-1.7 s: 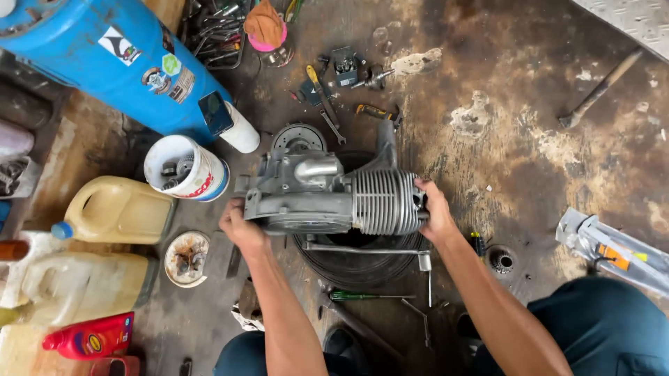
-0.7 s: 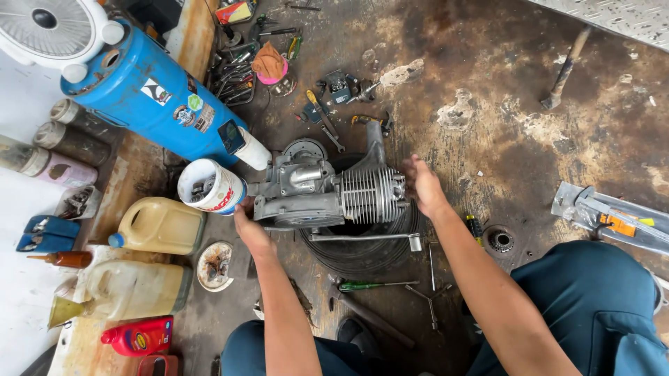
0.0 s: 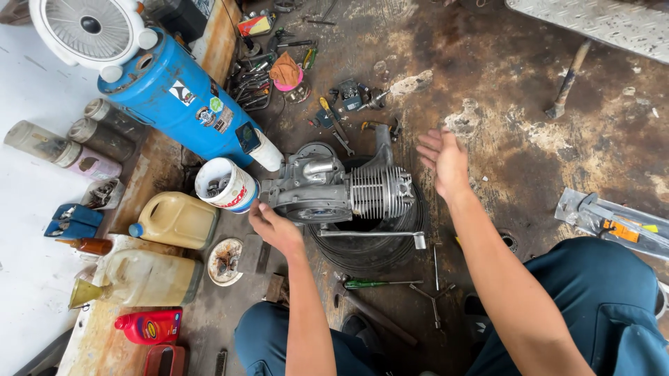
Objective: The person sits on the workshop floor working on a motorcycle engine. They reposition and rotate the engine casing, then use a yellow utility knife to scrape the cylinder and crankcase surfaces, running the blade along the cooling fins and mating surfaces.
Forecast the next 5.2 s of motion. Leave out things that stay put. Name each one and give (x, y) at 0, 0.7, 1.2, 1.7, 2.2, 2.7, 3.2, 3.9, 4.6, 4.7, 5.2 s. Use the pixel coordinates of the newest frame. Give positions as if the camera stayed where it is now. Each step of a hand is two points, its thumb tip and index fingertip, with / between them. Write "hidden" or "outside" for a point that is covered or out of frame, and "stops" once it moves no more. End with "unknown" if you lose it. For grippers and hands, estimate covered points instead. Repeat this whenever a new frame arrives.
grey metal motorcycle engine: (332, 190) (340, 183) (342, 187) (343, 180) (329, 190) (329, 189) (323, 171) (336, 182) (330, 187) stops
yellow utility knife: hidden (469, 249) (469, 249) (469, 249) (470, 266) (413, 137) (366, 133) (381, 158) (370, 171) (366, 170) (364, 170)
left hand: (262, 204)/(257, 198) (349, 191)/(308, 178) (350, 189)/(316, 178) (379, 198)/(375, 189) (266, 187)/(276, 181) (293, 186)/(295, 181) (331, 182)/(336, 177) (288, 178)/(294, 175) (282, 186)/(287, 184) stops
right hand: (444, 126)/(428, 129) (395, 144)/(388, 140) (416, 141)/(409, 138) (448, 205)/(451, 205) (466, 265)/(476, 257) (435, 139)/(437, 134) (407, 146)/(398, 145) (380, 182)/(379, 172) (371, 197)/(370, 186) (369, 195)/(369, 185) (367, 200)/(366, 189)

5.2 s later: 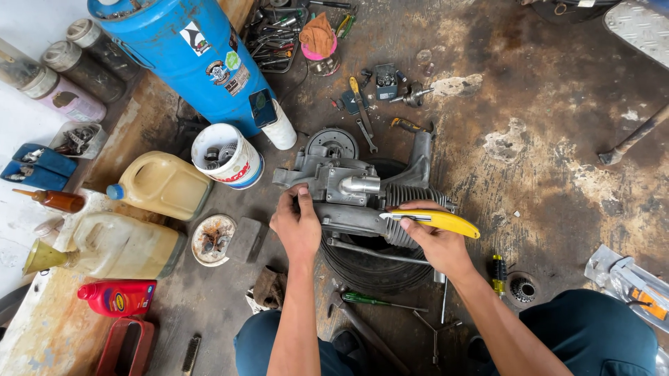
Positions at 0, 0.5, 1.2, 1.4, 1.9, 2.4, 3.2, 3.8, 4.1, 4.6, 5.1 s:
yellow utility knife: (433, 219) (441, 213) (440, 215) (448, 209) (441, 207) (437, 211) (438, 213) (437, 212) (437, 212) (449, 200) (441, 205)
left hand: (302, 192)/(307, 188) (350, 198)/(333, 184) (353, 197)/(338, 183) (360, 201)/(336, 187) (385, 247)/(330, 183) (374, 235)/(334, 190) (375, 233)/(334, 189) (375, 233)/(334, 189) (375, 233)/(335, 189) (388, 233)/(380, 212) (386, 228)/(366, 200)
right hand: (403, 228)/(404, 215) (407, 218)/(410, 207) (402, 223)/(405, 212) (410, 213)/(410, 206) (406, 216)/(409, 206) (400, 222)/(402, 209) (402, 222)/(404, 209) (401, 221)/(405, 208) (401, 221)/(404, 207) (413, 202)/(411, 197) (402, 215)/(404, 203)

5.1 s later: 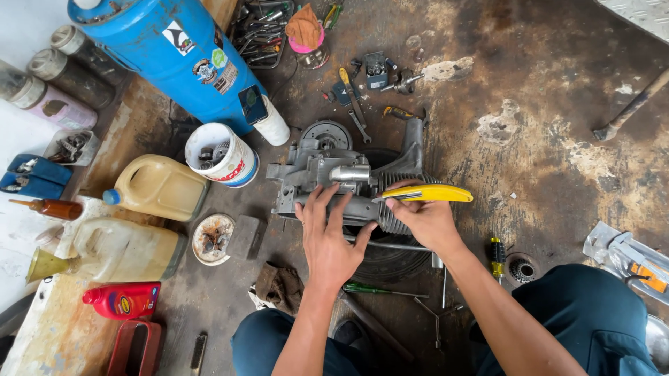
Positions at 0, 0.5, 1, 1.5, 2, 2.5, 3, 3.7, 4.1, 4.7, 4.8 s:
left hand: (374, 220)/(352, 193) (374, 217)/(351, 193) (375, 218)/(349, 193) (376, 222)/(362, 197) (370, 219)/(348, 190) (369, 217)/(342, 189) (360, 214)/(340, 189) stops

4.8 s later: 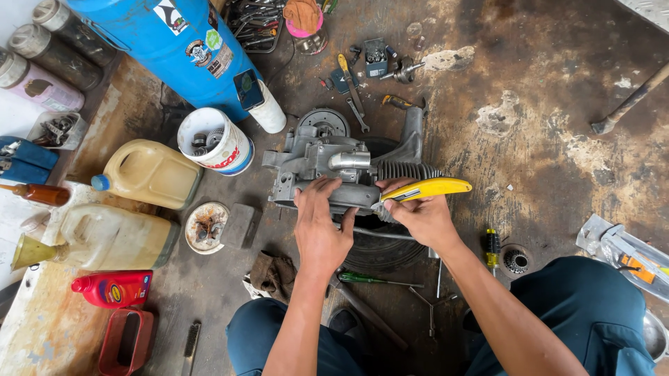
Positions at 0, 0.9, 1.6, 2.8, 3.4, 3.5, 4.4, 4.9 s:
yellow utility knife: (423, 189) (424, 188) (437, 184) (418, 248) (435, 230) (431, 223) (417, 227) (414, 226)
left hand: (356, 205)/(340, 180) (356, 205)/(340, 181) (354, 210)/(341, 178) (362, 208)/(344, 178) (377, 207)/(342, 177) (382, 213)/(338, 175) (369, 214)/(340, 178) (368, 215)/(340, 178)
right hand: (388, 204)/(389, 195) (388, 204)/(389, 195) (400, 194)/(401, 187) (381, 217)/(390, 216) (403, 200)/(408, 199) (392, 201)/(400, 198) (382, 201)/(387, 196) (375, 203)/(382, 197)

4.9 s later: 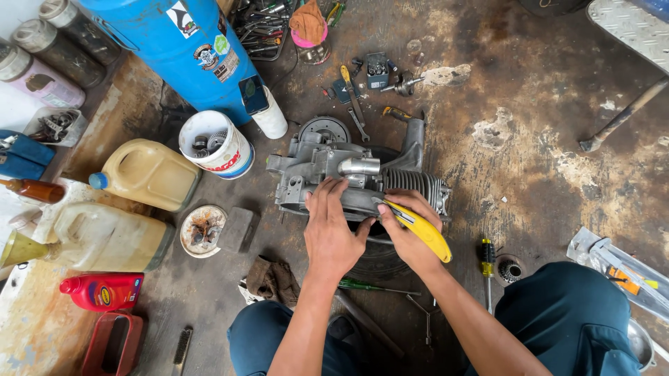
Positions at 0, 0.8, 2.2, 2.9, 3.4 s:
yellow utility knife: (418, 229) (452, 215) (419, 206) (420, 202) (432, 195)
left hand: (373, 217)/(347, 180) (356, 204)/(339, 175) (331, 197)/(310, 177) (332, 198)/(311, 177) (349, 198)/(309, 180)
right hand: (381, 205)/(387, 199) (415, 193)/(426, 186) (381, 209)/(383, 196) (386, 206)/(384, 193) (398, 192)/(399, 182)

